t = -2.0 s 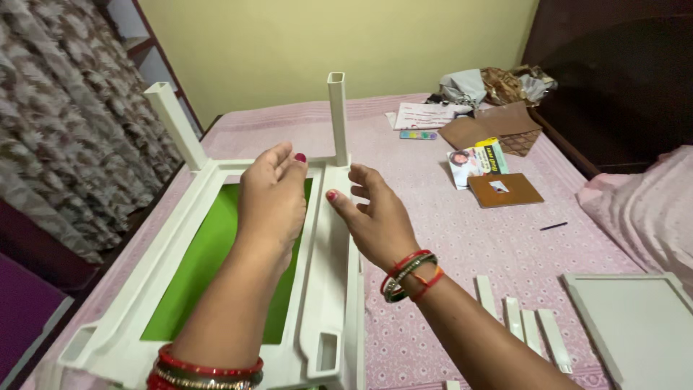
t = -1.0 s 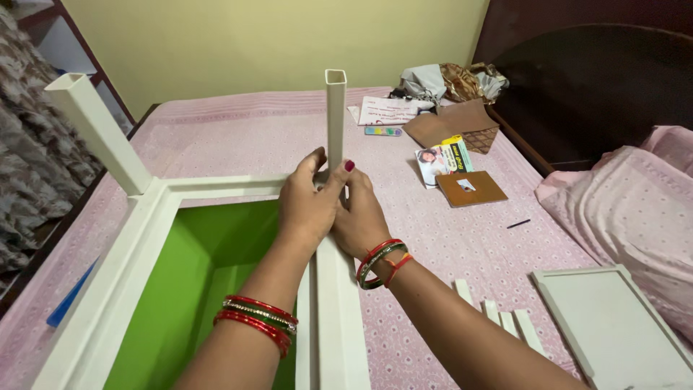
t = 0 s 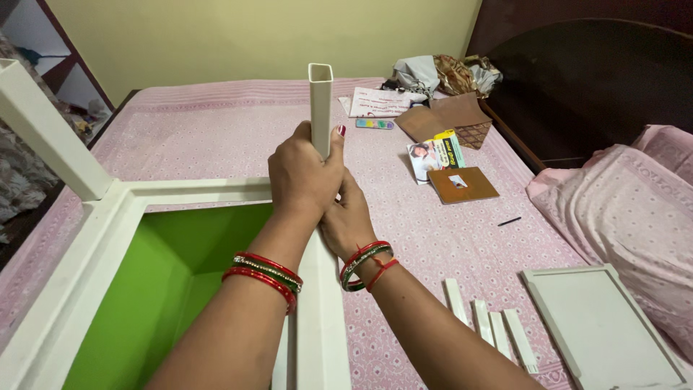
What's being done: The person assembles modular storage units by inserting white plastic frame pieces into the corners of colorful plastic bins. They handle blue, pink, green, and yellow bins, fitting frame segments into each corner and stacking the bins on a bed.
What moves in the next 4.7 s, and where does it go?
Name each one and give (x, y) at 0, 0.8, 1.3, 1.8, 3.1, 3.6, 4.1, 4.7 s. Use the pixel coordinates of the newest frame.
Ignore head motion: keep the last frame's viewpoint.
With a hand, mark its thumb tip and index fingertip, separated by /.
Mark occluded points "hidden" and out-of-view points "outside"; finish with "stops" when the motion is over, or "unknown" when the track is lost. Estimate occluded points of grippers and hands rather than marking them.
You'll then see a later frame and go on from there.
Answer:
white plastic square post: (322, 128) (305, 125) (346, 82) (329, 143) outside outside outside (629, 388)
left hand: (338, 134)/(324, 141) (329, 128)/(315, 140) (363, 83)/(360, 99) (345, 122)/(351, 151) outside/(543, 389) outside (630, 389)/(589, 349) outside
right hand: (308, 193)/(317, 170) (307, 199)/(308, 182) (288, 207)/(295, 192) (375, 186)/(360, 175) outside outside (645, 387)/(609, 363) outside/(608, 384)

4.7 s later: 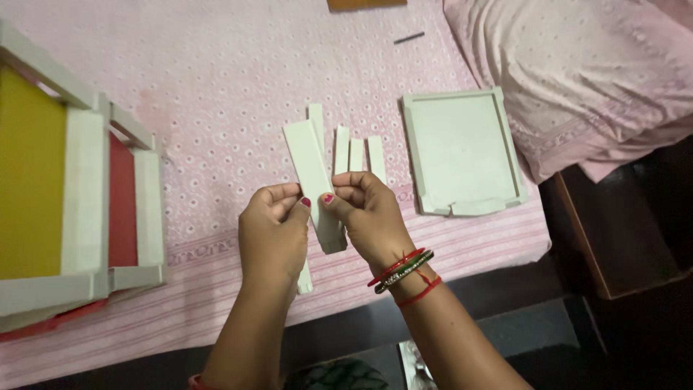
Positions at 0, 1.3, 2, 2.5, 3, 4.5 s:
white plastic square post: (314, 184) (334, 245) (328, 255) hidden hidden hidden
left hand: (304, 201)/(299, 190) (340, 257)/(326, 247) (321, 250)/(314, 235) (203, 276)/(205, 230) outside unknown
right hand: (326, 197)/(332, 184) (343, 256)/(341, 243) (334, 253)/(331, 231) (228, 271)/(217, 234) outside unknown

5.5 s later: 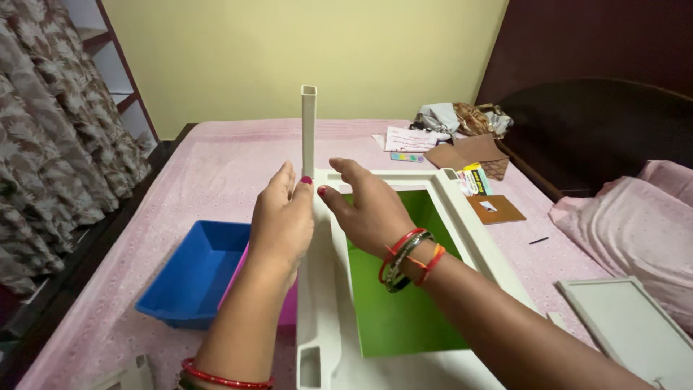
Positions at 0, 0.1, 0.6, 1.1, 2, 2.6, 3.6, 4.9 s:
white plastic square post: (309, 132) (309, 132) (315, 128) (316, 133) (302, 136) (354, 179) (669, 381) outside
left hand: (304, 184)/(287, 166) (307, 181)/(291, 168) (318, 153)/(314, 153) (325, 147)/(314, 153) (293, 133)/(300, 138) (326, 160)/(340, 171) (536, 313)/(529, 304) outside
right hand: (321, 191)/(335, 162) (321, 190)/(337, 163) (320, 198)/(318, 169) (318, 200)/(319, 186) (328, 197)/(320, 179) (348, 188)/(337, 195) (576, 338)/(532, 323) outside/(689, 332)

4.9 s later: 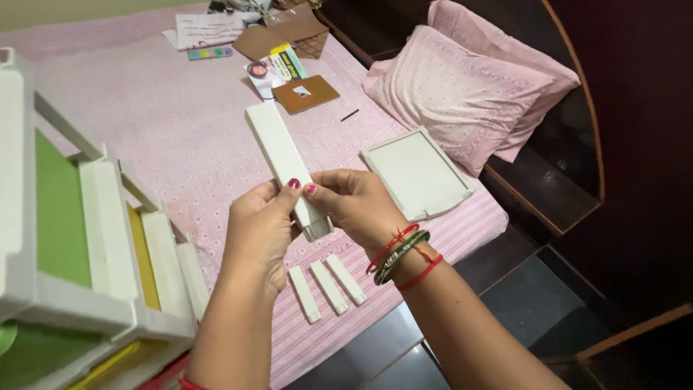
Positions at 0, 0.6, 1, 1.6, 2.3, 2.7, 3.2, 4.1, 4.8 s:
white plastic square post: (289, 170) (316, 176) (355, 199) (377, 240) (374, 261) (372, 261) (374, 253) stops
left hand: (295, 182)/(307, 184) (316, 186)/(309, 178) (354, 207)/(352, 203) (387, 253)/(389, 245) (389, 274)/(387, 263) (388, 273)/(384, 264) (382, 257)/(370, 253) (319, 203)/(297, 186) (194, 259)/(176, 208)
right hand: (308, 189)/(303, 187) (328, 185)/(326, 181) (365, 204)/(365, 200) (388, 245)/(388, 241) (387, 267)/(385, 264) (386, 270)/(381, 265) (390, 258)/(384, 251) (328, 198)/(310, 187) (206, 252)/(180, 225)

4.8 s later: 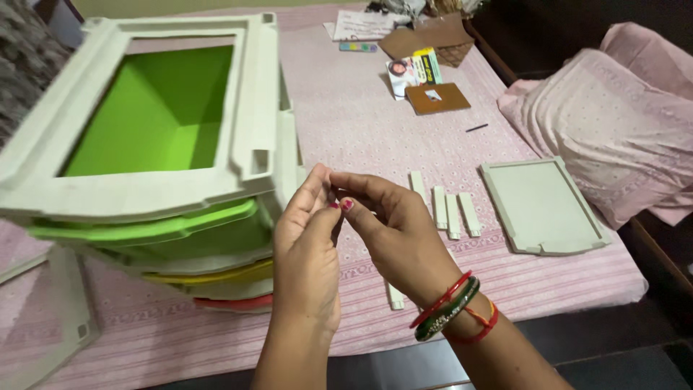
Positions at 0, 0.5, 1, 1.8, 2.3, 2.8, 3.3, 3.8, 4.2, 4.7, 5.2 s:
white rectangular open frame with corner sockets: (157, 103) (157, 103) (147, 107) (148, 93) (145, 97) (110, 109) (109, 115) (77, 112) (49, 115) (80, 119) (140, 122)
left hand: (333, 207)/(325, 169) (228, 207)/(208, 175) (259, 193)/(222, 143) (280, 164)/(259, 115) (284, 179)/(271, 118) (139, 151)/(116, 119) outside outside outside outside outside/(19, 96)
right hand: (342, 204)/(328, 181) (265, 219)/(271, 180) (251, 210)/(256, 175) (265, 197)/(266, 175) (263, 200)/(266, 169) (162, 227)/(149, 146) (18, 256)/outside outside outside outside (28, 139)/(7, 99)

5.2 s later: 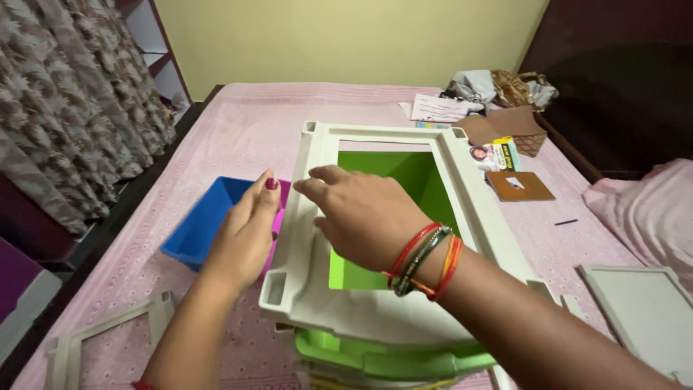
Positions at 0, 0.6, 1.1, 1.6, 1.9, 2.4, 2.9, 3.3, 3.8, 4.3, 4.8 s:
white rectangular open frame with corner sockets: (392, 211) (392, 211) (402, 226) (403, 224) (400, 221) (399, 227) (392, 233) (392, 235) (392, 235) (391, 226) (383, 223)
left hand: (271, 184)/(272, 173) (293, 181)/(297, 141) (316, 171)/(316, 136) (316, 163)/(320, 144) (312, 168)/(317, 140) (307, 170)/(313, 126) (307, 136)/(310, 103) (375, 145)/(383, 106) (419, 172)/(446, 130) (456, 157)/(438, 134) (460, 165)/(436, 159)
right hand: (321, 226)/(303, 185) (298, 162)/(315, 126) (300, 168)/(332, 141) (298, 164)/(335, 141) (296, 160)/(333, 140) (298, 162)/(334, 141) (317, 150)/(346, 131) (383, 157)/(401, 124) (466, 171)/(458, 138) (461, 183)/(460, 145) (439, 182)/(438, 158)

